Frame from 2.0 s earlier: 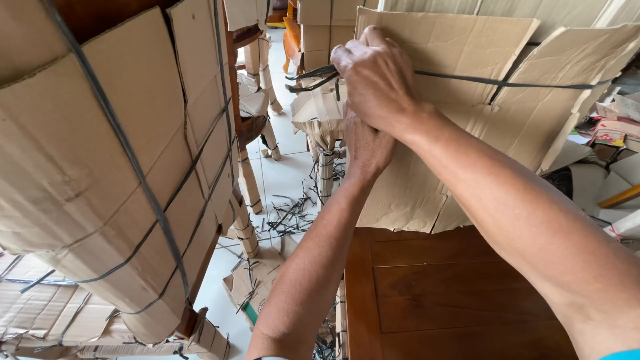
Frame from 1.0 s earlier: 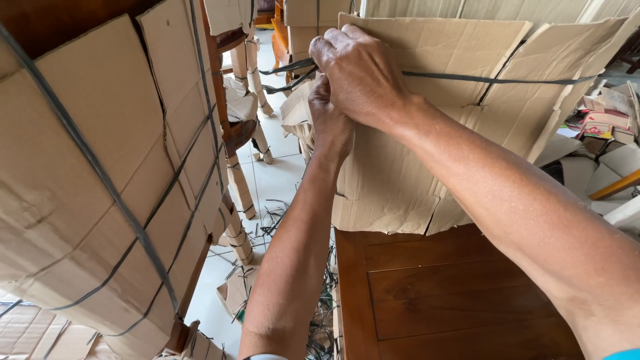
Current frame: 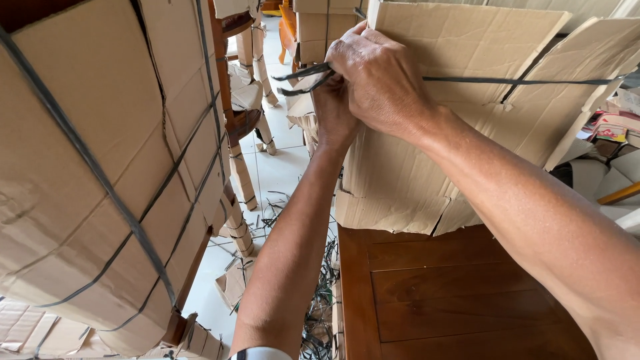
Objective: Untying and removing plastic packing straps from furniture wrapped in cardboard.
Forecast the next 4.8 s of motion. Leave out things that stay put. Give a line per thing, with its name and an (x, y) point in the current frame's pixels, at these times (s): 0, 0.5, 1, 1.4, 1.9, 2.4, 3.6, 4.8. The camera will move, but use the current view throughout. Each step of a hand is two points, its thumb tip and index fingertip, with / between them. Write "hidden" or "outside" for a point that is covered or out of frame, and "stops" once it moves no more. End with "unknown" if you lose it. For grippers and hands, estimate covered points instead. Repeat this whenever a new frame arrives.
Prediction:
black packing strap: (440, 79) (446, 106) (465, 158) (451, 86) (474, 63) (458, 72) (444, 89) (452, 35)
slit brown cardboard sheet: (470, 115) (472, 123) (472, 123) (478, 127) (464, 137) (464, 137) (475, 116) (479, 133)
left hand: (350, 61)/(354, 63) (330, 56)/(344, 53) (323, 69)/(335, 72) (332, 75)/(326, 56) (328, 55)/(329, 65) (344, 64)/(334, 59) (336, 107)/(332, 102) (369, 32)/(362, 44)
right hand: (349, 59)/(336, 64) (345, 91)/(334, 90) (362, 174)/(361, 187) (340, 65)/(323, 66) (344, 24)/(338, 37) (339, 42)/(333, 47) (315, 59)/(304, 64) (382, 57)/(384, 72)

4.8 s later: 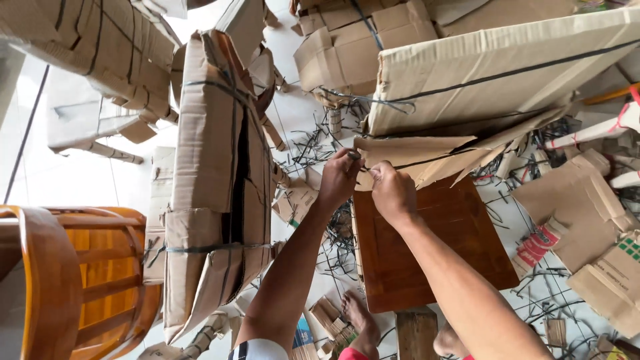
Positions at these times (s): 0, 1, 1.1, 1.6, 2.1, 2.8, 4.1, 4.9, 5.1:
black packing strap: (410, 164) (415, 152) (415, 150) (376, 146) (379, 147) (399, 145) (384, 154) (380, 162) (378, 161)
slit brown cardboard sheet: (435, 160) (435, 160) (435, 160) (435, 160) (435, 160) (447, 150) (443, 153) (435, 157) (435, 157)
left hand: (366, 161)/(362, 165) (361, 150)/(365, 153) (360, 151)/(363, 155) (357, 152)/(357, 155) (359, 158)/(356, 159) (361, 157)/(359, 158) (351, 152)/(353, 155) (338, 149)/(345, 153) (338, 151)/(346, 155)
right hand: (373, 171)/(375, 174) (396, 181)/(395, 180) (397, 181)/(398, 180) (389, 179)/(398, 163) (377, 184)/(385, 170) (407, 147)/(402, 148) (390, 159)/(390, 160) (395, 181)/(395, 187) (393, 184)/(394, 186)

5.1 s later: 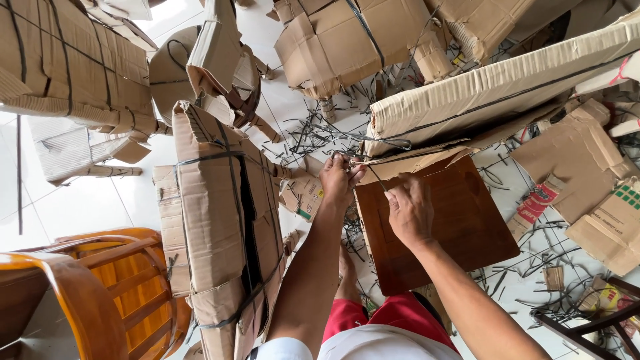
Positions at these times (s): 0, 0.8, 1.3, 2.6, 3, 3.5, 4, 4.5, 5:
left hand: (334, 154)/(343, 158) (337, 158)/(345, 162) (341, 159)/(346, 164) (352, 165)/(351, 175) (342, 152)/(342, 157) (344, 154)/(343, 147) (349, 170)/(351, 175) (337, 138)/(339, 150) (344, 145)/(353, 153)
right hand: (391, 192)/(392, 194) (377, 179)/(380, 179) (389, 175)/(387, 168) (371, 168)/(370, 173) (375, 165)/(372, 169) (392, 174)/(382, 181) (403, 163)/(394, 169) (414, 158)/(408, 172) (402, 160)/(395, 164)

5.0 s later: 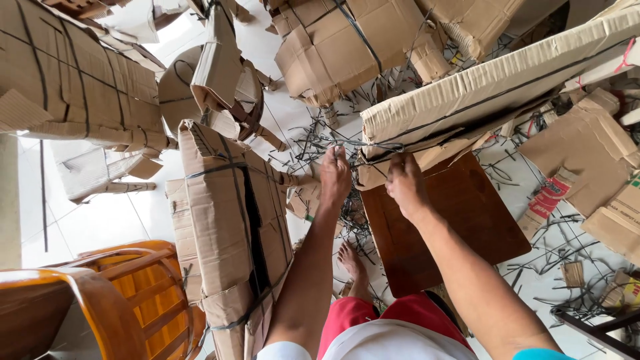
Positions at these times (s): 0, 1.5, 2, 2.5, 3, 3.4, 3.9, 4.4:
left hand: (339, 148)/(348, 155) (347, 180)/(348, 191) (344, 178)/(344, 189) (343, 178)/(339, 188) (344, 176)/(342, 187) (342, 176)/(342, 186) (347, 160)/(341, 175) (337, 158)/(334, 170)
right hand: (394, 154)/(388, 160) (361, 179)/(362, 189) (355, 204)/(352, 211) (374, 195)/(366, 193) (380, 161)/(360, 164) (368, 168)/(361, 169) (367, 171)/(363, 172) (377, 183)/(368, 179)

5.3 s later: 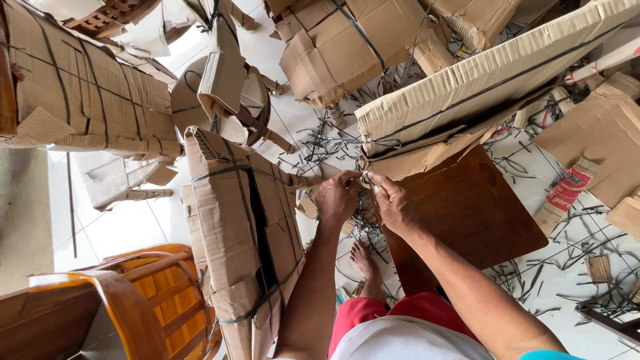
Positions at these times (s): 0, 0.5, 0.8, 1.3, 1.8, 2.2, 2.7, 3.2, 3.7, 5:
left hand: (354, 182)/(360, 177) (359, 182)/(363, 174) (366, 184)/(367, 177) (364, 180)/(364, 176) (362, 182)/(362, 183) (361, 181)/(361, 184) (382, 178)/(379, 184) (370, 170)/(362, 173) (372, 180)/(367, 181) (356, 172)/(354, 171)
right hand: (376, 188)/(366, 175) (379, 191)/(365, 172) (377, 193)/(360, 173) (377, 187)/(360, 177) (356, 171)/(360, 174) (370, 176)/(370, 178) (364, 174)/(364, 179) (374, 174)/(363, 172) (373, 190)/(359, 180) (373, 183)/(360, 167)

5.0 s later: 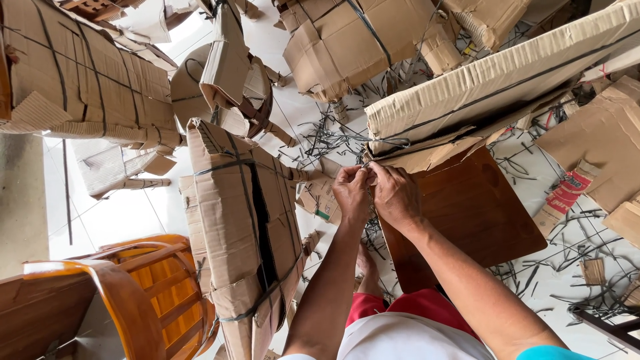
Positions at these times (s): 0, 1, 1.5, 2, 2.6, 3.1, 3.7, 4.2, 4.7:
black packing strap: (378, 157) (379, 158) (379, 159) (385, 160) (435, 159) stops
left hand: (364, 169)/(362, 167) (368, 177)/(358, 166) (369, 176)/(358, 167) (361, 170)/(359, 165) (342, 253)/(334, 243) (356, 275)/(351, 270) (382, 309)/(377, 303) (391, 348)/(385, 342) outside/(401, 359)
right hand: (381, 181)/(369, 164) (370, 172)/(370, 167) (370, 171)/(373, 170) (393, 165)/(392, 165) (463, 228)/(459, 230) (459, 290)/(456, 288) (490, 328)/(486, 323) (479, 317)/(475, 312) (491, 307)/(486, 301)

